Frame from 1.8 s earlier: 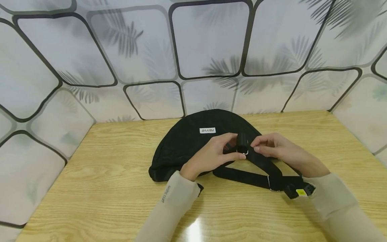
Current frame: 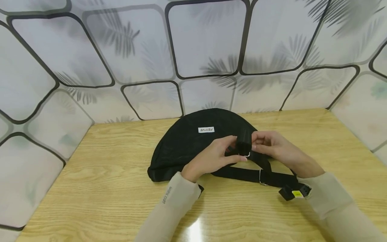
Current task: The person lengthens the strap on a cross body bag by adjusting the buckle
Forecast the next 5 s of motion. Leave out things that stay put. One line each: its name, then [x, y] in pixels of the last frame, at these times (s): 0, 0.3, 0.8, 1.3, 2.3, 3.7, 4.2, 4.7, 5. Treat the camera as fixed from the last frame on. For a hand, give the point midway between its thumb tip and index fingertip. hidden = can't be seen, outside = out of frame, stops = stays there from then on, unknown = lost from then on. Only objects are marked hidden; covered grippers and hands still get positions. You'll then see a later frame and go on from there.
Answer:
black bag strap with metal buckle: [244, 150] [243, 148] [244, 150] [244, 146] [246, 146] [271, 149] [269, 157] stops
left hand: [246, 152] [245, 151] [246, 155] [241, 150] [240, 148] [213, 154] [216, 159] [225, 163] [236, 161]
right hand: [250, 148] [250, 146] [247, 142] [239, 145] [241, 146] [269, 151] [266, 159] [276, 157] [286, 161]

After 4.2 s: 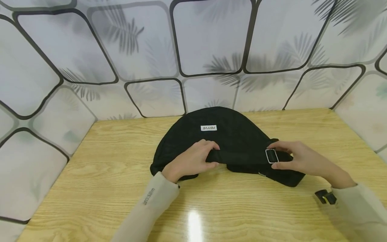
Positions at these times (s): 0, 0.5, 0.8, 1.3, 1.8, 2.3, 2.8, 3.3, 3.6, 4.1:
black bag strap with metal buckle: [272, 156] [273, 158] [273, 156] [274, 156] [274, 156] [273, 158] [262, 159] [241, 163] [233, 170] [218, 174]
left hand: [219, 157] [228, 162] [238, 159] [253, 162] [257, 165] [254, 165] [236, 165] [214, 169] [202, 173] [188, 176]
right hand: [268, 158] [279, 156] [289, 160] [293, 171] [286, 177] [283, 177] [283, 173] [291, 160] [296, 160] [303, 156]

